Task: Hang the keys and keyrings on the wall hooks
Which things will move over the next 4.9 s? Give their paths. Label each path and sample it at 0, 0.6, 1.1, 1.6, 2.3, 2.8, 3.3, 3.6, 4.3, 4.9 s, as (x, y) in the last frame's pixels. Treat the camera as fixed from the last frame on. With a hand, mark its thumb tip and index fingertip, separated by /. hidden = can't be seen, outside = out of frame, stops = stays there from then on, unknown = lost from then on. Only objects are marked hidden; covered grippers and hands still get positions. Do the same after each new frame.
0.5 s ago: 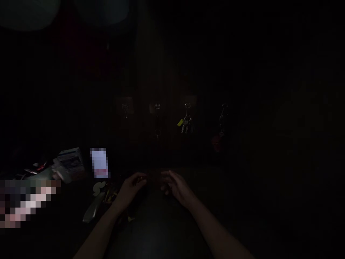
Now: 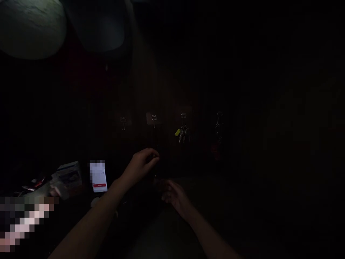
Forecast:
beaded keychain with key: (156, 169) (157, 135) (157, 136) (155, 137) stops
key on thin red cord: hidden hidden hidden hidden hidden hidden (125, 205) (142, 209) (142, 208) (147, 204)
key on yellow cord loop: (109, 214) (109, 214) (109, 214) hidden hidden hidden hidden hidden (128, 215) hidden
left hand: (158, 159)/(160, 158) (159, 121)/(160, 119) (154, 129)/(154, 127) (154, 144)/(153, 131) (143, 172)/(146, 165) (121, 190)/(125, 186) (129, 205)/(129, 203) (142, 215)/(143, 217) (130, 200)/(132, 199) (143, 198)/(144, 199)
right hand: (169, 181)/(163, 183) (167, 182)/(160, 186) (166, 183)/(160, 188) (164, 185)/(159, 189) (163, 188)/(158, 190) (161, 191)/(158, 193) (158, 193)/(156, 195) (156, 197)/(154, 199) (149, 217)/(146, 220) (149, 205)/(147, 204)

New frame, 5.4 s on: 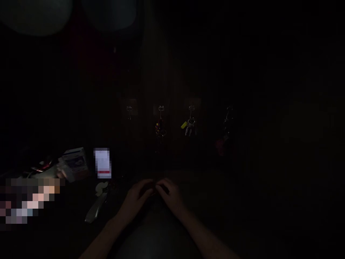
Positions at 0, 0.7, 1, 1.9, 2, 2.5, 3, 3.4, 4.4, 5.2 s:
key on thin red cord: (155, 188) (159, 167) (159, 144) (162, 127) stops
key on red knotted lanyard: hidden hidden hidden hidden hidden hidden (148, 201) (148, 201) (148, 201) (155, 190)
left hand: (152, 190)/(154, 181) (159, 161)/(159, 163) (160, 136)/(159, 137) (163, 121)/(163, 120) (163, 123)/(162, 121) (160, 141)/(157, 137) (138, 165)/(138, 163) (119, 174)/(122, 173) (129, 175)/(129, 178) (154, 188)/(154, 188)
right hand: (157, 185)/(154, 188) (165, 180)/(162, 184) (163, 181)/(161, 186) (162, 183)/(159, 188) (162, 183)/(159, 188) (162, 183)/(159, 188) (160, 185)/(157, 190) (159, 186)/(157, 191) (158, 187)/(155, 191) (157, 188)/(155, 188)

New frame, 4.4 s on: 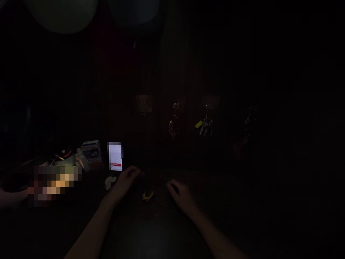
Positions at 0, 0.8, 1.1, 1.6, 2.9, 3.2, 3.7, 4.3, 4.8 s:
key on red knotted lanyard: (156, 197) (165, 187) (165, 187) (172, 181) (171, 142) (175, 125) stops
left hand: (140, 170)/(140, 174) (165, 185)/(164, 186) (164, 183)/(166, 178) (162, 182)/(169, 185) (158, 178)/(158, 173) (160, 181)/(160, 178) (160, 181)/(161, 179) (155, 178)/(156, 175) (154, 179)/(155, 176)
right hand: (168, 185)/(165, 189) (167, 186)/(166, 186) (166, 188)/(163, 189) (181, 171)/(180, 173) (173, 130)/(173, 133) (174, 111)/(174, 114) (176, 115)/(176, 116) (174, 139)/(179, 129) (172, 164)/(172, 156)

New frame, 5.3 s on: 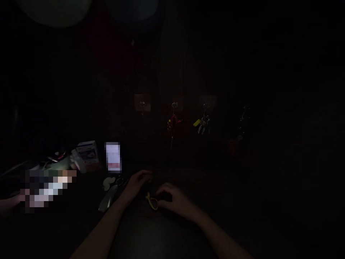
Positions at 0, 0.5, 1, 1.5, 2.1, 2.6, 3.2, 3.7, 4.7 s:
key on yellow cord loop: (153, 201) (154, 198) (158, 190) (167, 177) (163, 175) (168, 173) (175, 165) (175, 133) (172, 125)
left hand: (150, 176)/(152, 174) (153, 178)/(156, 184) (155, 180)/(156, 189) (163, 185)/(165, 185) (154, 177)/(160, 180) (159, 182)/(163, 177) (156, 181)/(157, 177) (153, 185)/(157, 183) (153, 184)/(156, 184)
right hand: (158, 204)/(155, 197) (160, 187)/(160, 190) (161, 188)/(160, 191) (171, 172)/(170, 175) (169, 178)/(166, 174) (176, 171)/(176, 171) (177, 157)/(176, 157) (176, 124)/(177, 124) (174, 123)/(173, 116)

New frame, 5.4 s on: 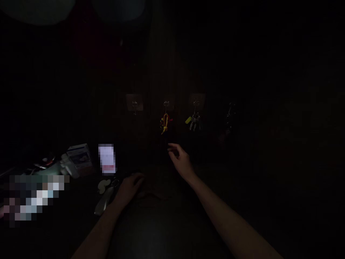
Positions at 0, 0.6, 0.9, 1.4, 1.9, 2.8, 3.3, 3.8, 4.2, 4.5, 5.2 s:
key on reddish-brown cord: (154, 196) (154, 196) (155, 195) (165, 187) (170, 179) (166, 178) (173, 173) (173, 151) (173, 118) (172, 122) (167, 127)
left hand: (143, 178)/(146, 177) (145, 180)/(148, 180) (147, 179)/(150, 181) (157, 194)/(159, 192) (158, 180)/(163, 184) (159, 185)/(161, 175) (171, 178)/(172, 179) (171, 150)/(169, 154) (166, 115)/(166, 114) (167, 113)/(169, 110) (161, 142)/(158, 133)
right hand: (170, 152)/(168, 145) (160, 201)/(160, 192) (163, 199)/(161, 195) (170, 178)/(172, 177) (179, 169)/(179, 168) (172, 176)/(169, 167) (173, 177)/(171, 160) (179, 159)/(180, 151) (183, 120)/(184, 120) (176, 123)/(178, 123) (170, 148)/(171, 145)

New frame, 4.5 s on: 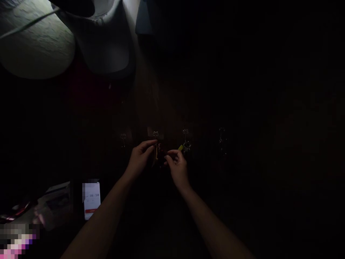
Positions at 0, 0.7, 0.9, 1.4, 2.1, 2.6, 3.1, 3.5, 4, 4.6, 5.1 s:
dark keyring with white charm and silvery fob: outside outside outside outside outside (112, 244) (127, 242) (127, 243) (132, 249) stops
left hand: (155, 146)/(158, 141) (151, 177)/(148, 166) (146, 195)/(146, 184) (134, 243)/(141, 232) (112, 242)/(113, 228) outside/(147, 248) outside/(156, 246) (142, 245)/(145, 242) (141, 239)/(141, 240) (140, 233)/(143, 237) (148, 244)/(148, 232)
right hand: (166, 155)/(168, 154) (161, 184)/(163, 178) (163, 201)/(162, 195) (167, 236)/(162, 232) (165, 239)/(161, 240) (166, 240)/(161, 241) (164, 250)/(156, 242) (165, 250)/(155, 238) (161, 249)/(153, 237) (154, 239)/(151, 235) (157, 228)/(153, 229)

